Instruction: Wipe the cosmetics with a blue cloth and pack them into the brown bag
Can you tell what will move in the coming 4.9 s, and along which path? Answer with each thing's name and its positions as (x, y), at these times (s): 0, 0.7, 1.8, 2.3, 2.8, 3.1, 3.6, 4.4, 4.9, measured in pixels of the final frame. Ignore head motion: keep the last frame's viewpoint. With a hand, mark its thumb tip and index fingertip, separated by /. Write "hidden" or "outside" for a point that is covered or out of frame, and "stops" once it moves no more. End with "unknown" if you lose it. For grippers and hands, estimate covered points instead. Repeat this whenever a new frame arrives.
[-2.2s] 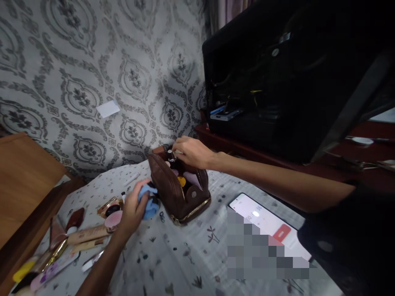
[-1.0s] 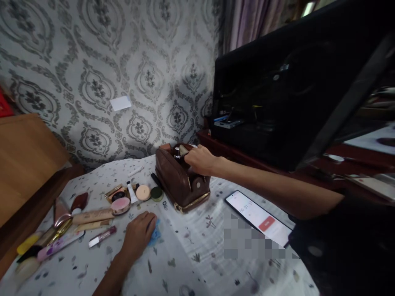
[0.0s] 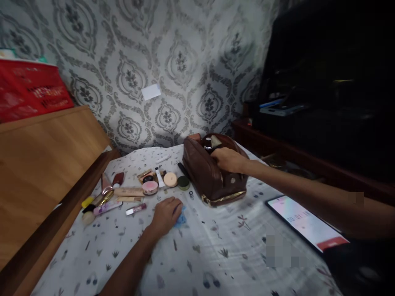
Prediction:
blue cloth: (180, 219) (150, 185) (160, 223) (155, 217) (145, 190) (168, 205) (167, 206) (166, 207) (162, 206)
black and gold square compact: (147, 177) (150, 177) (176, 204) (176, 200) (171, 209) (176, 209) (179, 208) (179, 206) (179, 198)
round pink compact: (151, 187) hidden hidden hidden (148, 187) (144, 194) stops
left hand: (180, 204)/(181, 208) (147, 175)/(147, 171) (160, 219)/(160, 202) (149, 206)/(159, 199) (141, 185)/(145, 177) (168, 194)/(170, 188) (172, 208)/(179, 202) (166, 202)/(168, 206) (164, 200)/(169, 198)
right hand: (218, 161)/(211, 164) (175, 209)/(168, 210) (171, 213)/(175, 210) (173, 206)/(188, 209) (172, 215)/(184, 213) (172, 217)/(179, 215) (171, 215)/(179, 216) (177, 204)/(177, 193) (178, 202)/(180, 190)

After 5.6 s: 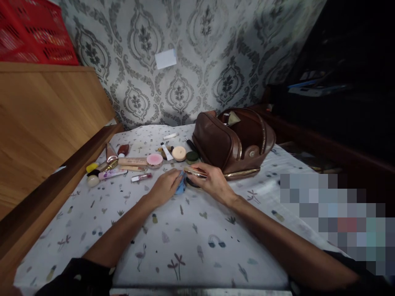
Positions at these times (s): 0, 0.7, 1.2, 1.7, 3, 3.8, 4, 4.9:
blue cloth: (181, 184) (179, 190) (177, 184) (176, 178) (175, 179) (186, 176) (186, 178) (180, 189)
black and gold square compact: (195, 175) (192, 171) (189, 174) (190, 173) (188, 169) (188, 167) (189, 169) (197, 172)
left hand: (183, 176)/(183, 182) (182, 172)/(177, 182) (179, 171)/(178, 175) (185, 182)/(181, 169) (174, 170)/(178, 160) (189, 188)/(199, 171) (187, 187)/(197, 181) (190, 194)/(189, 180)
right hand: (188, 174)/(187, 171) (198, 162)/(195, 164) (188, 178)/(185, 169) (191, 169)/(193, 168) (190, 170)/(194, 167) (195, 166)/(191, 169) (192, 169)/(193, 168) (187, 175)/(191, 155)

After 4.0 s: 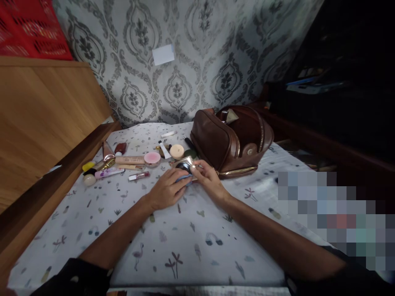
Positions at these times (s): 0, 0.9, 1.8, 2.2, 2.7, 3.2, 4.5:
blue cloth: (183, 177) (178, 188) (174, 172) (182, 175) (167, 178) (174, 156) (213, 136)
black and gold square compact: (187, 167) (195, 170) (185, 172) (189, 169) (186, 169) (207, 150) hidden
left hand: (185, 185)/(194, 179) (187, 192)/(187, 179) (175, 172)/(174, 171) (182, 178)/(182, 169) (167, 168)/(168, 162) (177, 145)/(175, 144) (215, 125)/(212, 134)
right hand: (190, 167)/(191, 166) (185, 173)/(189, 153) (189, 166)/(187, 167) (190, 168)/(190, 167) (195, 167)/(192, 170) (211, 161)/(210, 153) (236, 128)/(234, 122)

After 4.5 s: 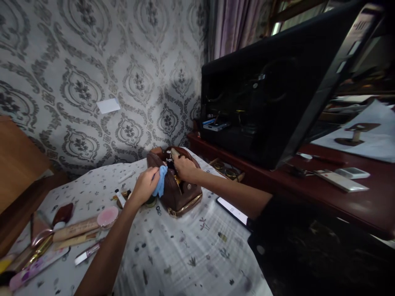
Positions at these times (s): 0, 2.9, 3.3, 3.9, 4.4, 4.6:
blue cloth: (160, 181) hidden hidden (176, 172) (148, 216) (148, 234)
left hand: (160, 171)/(160, 178) (170, 178)/(169, 174) (170, 177)/(169, 172) (179, 166)/(174, 168) (149, 208)/(149, 209) (154, 237)/(153, 224)
right hand: (178, 166)/(176, 161) (179, 181)/(179, 182) (179, 181)/(178, 181) (197, 192)/(199, 199) (197, 205)/(197, 210) (173, 227)/(177, 231)

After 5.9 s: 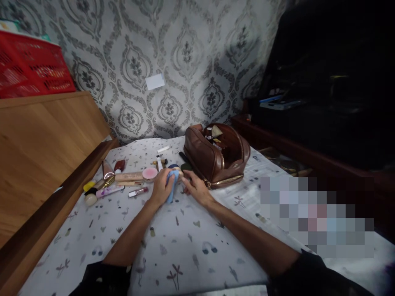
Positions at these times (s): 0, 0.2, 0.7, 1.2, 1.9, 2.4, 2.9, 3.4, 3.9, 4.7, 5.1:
blue cloth: (172, 184) (173, 177) (169, 187) (174, 191) (175, 194) (174, 193) (171, 194) (172, 194) (161, 182) (150, 187) (158, 187)
beige jar with navy cap: (177, 173) (178, 174) (180, 183) (183, 187) (183, 189) (185, 182) (184, 182) (185, 183) (186, 180) (184, 176) (184, 176)
round pink compact: (149, 173) (149, 173) (149, 173) (149, 173) (149, 173) (149, 173) (149, 173) (149, 173) (150, 173) (152, 173) (164, 175)
left hand: (174, 175)/(177, 173) (173, 173)/(174, 172) (172, 175)/(170, 176) (178, 180)/(180, 177) (179, 176)/(178, 184) (181, 184)/(181, 170) (180, 183)/(180, 173) (181, 182)/(181, 173) (162, 171)/(163, 168) (151, 171)/(146, 168) (163, 173)/(161, 174)
right hand: (182, 178)/(180, 172) (182, 178)/(178, 174) (177, 184)/(178, 178) (180, 197)/(178, 179) (185, 195)/(178, 181) (184, 189)/(184, 174) (184, 183)/(183, 176) (181, 190)/(180, 178) (184, 186)/(185, 172) (182, 195)/(178, 190) (182, 195)/(176, 185)

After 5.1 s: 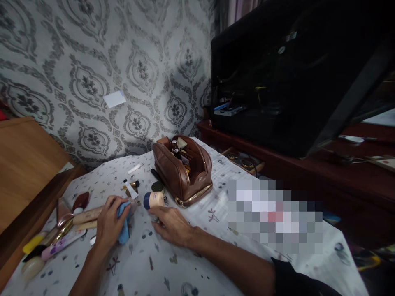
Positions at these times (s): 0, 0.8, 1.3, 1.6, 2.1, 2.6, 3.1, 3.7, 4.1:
blue cloth: (124, 224) (134, 231) (139, 229) (140, 228) (139, 231) (141, 227) (138, 228) (138, 229) (142, 229)
round pink compact: (131, 206) (143, 218) (147, 223) (150, 222) (150, 223) (148, 222) (147, 229) stops
left hand: (129, 204)/(128, 204) (139, 209)/(138, 205) (138, 207)/(141, 211) (139, 207)/(143, 209) (149, 214)/(147, 207) (143, 207)/(145, 212) (137, 202)/(138, 215) (143, 219)/(143, 206) (157, 240)/(147, 210)
right hand: (154, 225)/(147, 213) (150, 234)/(145, 213) (153, 232)/(144, 214) (153, 233)/(147, 213) (151, 228)/(148, 213) (150, 230)/(146, 214) (152, 235)/(144, 215) (149, 241)/(142, 215) (149, 242)/(141, 212)

